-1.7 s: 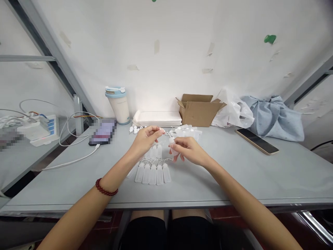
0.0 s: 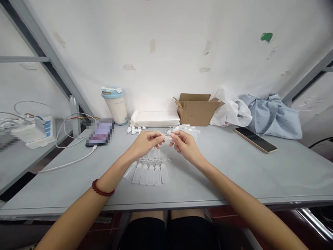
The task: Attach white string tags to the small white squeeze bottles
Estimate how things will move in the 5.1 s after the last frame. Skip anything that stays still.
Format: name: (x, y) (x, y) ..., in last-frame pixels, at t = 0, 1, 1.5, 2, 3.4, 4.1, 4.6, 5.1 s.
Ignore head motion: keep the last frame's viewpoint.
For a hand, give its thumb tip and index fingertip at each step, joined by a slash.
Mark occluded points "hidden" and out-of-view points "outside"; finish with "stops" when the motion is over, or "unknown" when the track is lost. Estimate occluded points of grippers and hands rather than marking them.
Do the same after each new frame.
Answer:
small white squeeze bottle: (164, 174) (164, 174) (164, 174) (164, 174) (165, 175) (171, 142) stops
small white bottle cap: hidden hidden hidden hidden (149, 129) (166, 136) (166, 139) (165, 141)
left hand: (166, 137)/(165, 143) (168, 138)/(165, 144) (170, 143)/(165, 152) (170, 145)/(163, 153) (153, 128)/(149, 131) (167, 137)/(168, 135) (167, 139)/(165, 137) (167, 141)/(165, 143)
right hand: (171, 134)/(170, 138) (171, 137)/(171, 140) (172, 137)/(178, 145) (171, 137)/(180, 146) (163, 170)/(177, 172) (170, 149)/(175, 152) (169, 147)/(172, 149) (172, 142)/(169, 140)

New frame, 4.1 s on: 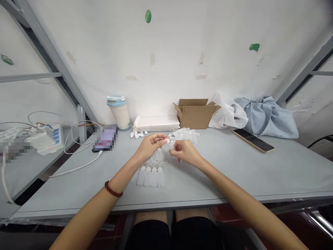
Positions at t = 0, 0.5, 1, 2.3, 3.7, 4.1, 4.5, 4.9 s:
left hand: (168, 141)/(169, 138) (168, 142)/(167, 141) (168, 144)/(167, 146) (167, 140)/(164, 151) (167, 142)/(164, 151) (169, 143)/(169, 145) (169, 143)/(164, 151) (170, 146)/(169, 148)
right hand: (171, 152)/(176, 154) (170, 149)/(173, 151) (173, 145)/(170, 143) (169, 144)/(168, 145) (171, 141)/(174, 149) (172, 140)/(174, 152) (170, 142)/(170, 148) (173, 140)/(176, 149)

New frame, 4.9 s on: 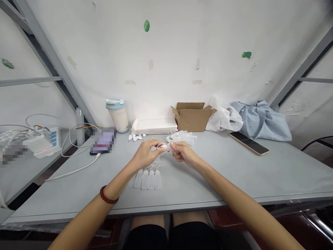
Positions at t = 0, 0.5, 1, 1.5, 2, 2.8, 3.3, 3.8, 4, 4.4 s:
small white squeeze bottle: (169, 147) (181, 132) (182, 134) hidden hidden hidden hidden hidden hidden hidden
small white squeeze bottle: (158, 181) (158, 181) (158, 181) (158, 181) (159, 183) (168, 156) (163, 150) stops
small white bottle cap: (164, 147) (179, 128) hidden hidden hidden hidden hidden hidden hidden hidden
small white bottle cap: hidden hidden hidden (139, 136) (132, 137) (156, 143) (160, 144) stops
left hand: (167, 148)/(166, 151) (133, 137)/(134, 136) (138, 140)/(142, 137) (138, 141)/(140, 141) (135, 139)/(135, 137) (157, 144)/(157, 142) (162, 145)/(164, 143) (159, 145)/(160, 144) (159, 145)/(160, 142) (159, 140)/(161, 140)
right hand: (169, 142)/(173, 151) (183, 133)/(180, 136) (184, 136)/(180, 130) (159, 166)/(154, 167) (156, 184)/(156, 188) (169, 159)/(167, 162) (166, 158)/(165, 162) (164, 155)/(166, 157) (166, 156)/(169, 156) (167, 153)/(172, 153)

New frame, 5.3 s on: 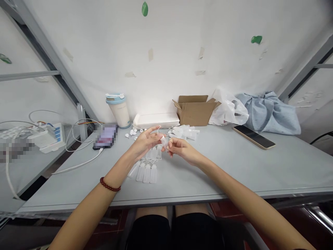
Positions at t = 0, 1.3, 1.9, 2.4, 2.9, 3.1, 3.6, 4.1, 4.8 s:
small white squeeze bottle: (165, 143) (166, 142) (170, 143) (168, 143) (171, 143) (179, 134) (188, 126) hidden hidden
small white bottle cap: (162, 138) (161, 137) (166, 141) (164, 141) (168, 142) (175, 132) (184, 123) hidden hidden
left hand: (163, 136)/(163, 127) (164, 139)/(164, 139) (167, 140)/(167, 141) (166, 141)/(165, 144) (171, 142)/(171, 143) (148, 131)/(148, 130) (138, 140)/(140, 139) unknown
right hand: (167, 147)/(172, 148) (168, 143)/(168, 144) (169, 141)/(171, 147) (167, 141)/(168, 145) (171, 138)/(175, 146) (177, 131)/(179, 135) (184, 125)/(185, 123) (170, 140)/(167, 136) (163, 151)/(160, 151)

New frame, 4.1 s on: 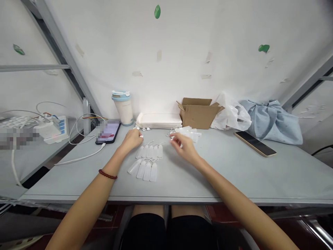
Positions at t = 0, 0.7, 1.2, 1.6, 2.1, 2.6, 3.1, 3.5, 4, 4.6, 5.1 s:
small white squeeze bottle: (160, 151) (164, 146) (166, 141) (166, 140) (170, 140) (171, 141) (170, 141) (172, 140) (172, 141) (175, 142) (175, 140)
small white bottle cap: hidden (155, 133) (163, 136) (164, 136) (166, 139) (166, 141) (166, 141) (167, 140) (168, 141) (170, 142) (171, 142)
right hand: (172, 140)/(169, 136) (164, 151)/(161, 150) (166, 150)/(165, 151) (170, 147)/(170, 147) (175, 137)/(177, 139) (174, 136)/(176, 140) (175, 135)/(175, 140) (176, 134)/(176, 138) (175, 136)/(175, 140) (175, 134)/(179, 142) (176, 135)/(176, 140)

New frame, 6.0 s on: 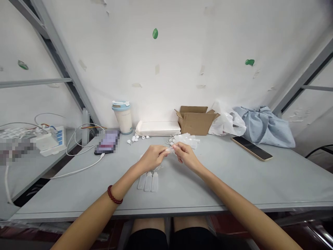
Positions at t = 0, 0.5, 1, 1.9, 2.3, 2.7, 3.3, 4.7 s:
small white squeeze bottle: (172, 149) (173, 145) (185, 139) hidden hidden hidden hidden hidden
small white squeeze bottle: (155, 183) (155, 183) (155, 183) (155, 183) (160, 183) (169, 156) (169, 149) (170, 149)
small white bottle cap: hidden hidden hidden (136, 143) (143, 143) (156, 143) (165, 143) (167, 144)
left hand: (169, 151)/(165, 160) (163, 148)/(164, 144) (132, 142)/(130, 145) (136, 145)/(137, 143) (144, 145)/(143, 145) (158, 144)/(156, 142) (166, 143)/(167, 141) (169, 145)/(170, 146)
right hand: (173, 144)/(176, 152) (176, 140)/(181, 149) (186, 140)/(184, 135) (158, 181)/(153, 178) (158, 186)/(156, 185) (170, 162)/(165, 159) (168, 155)/(176, 153) (170, 154)/(178, 153)

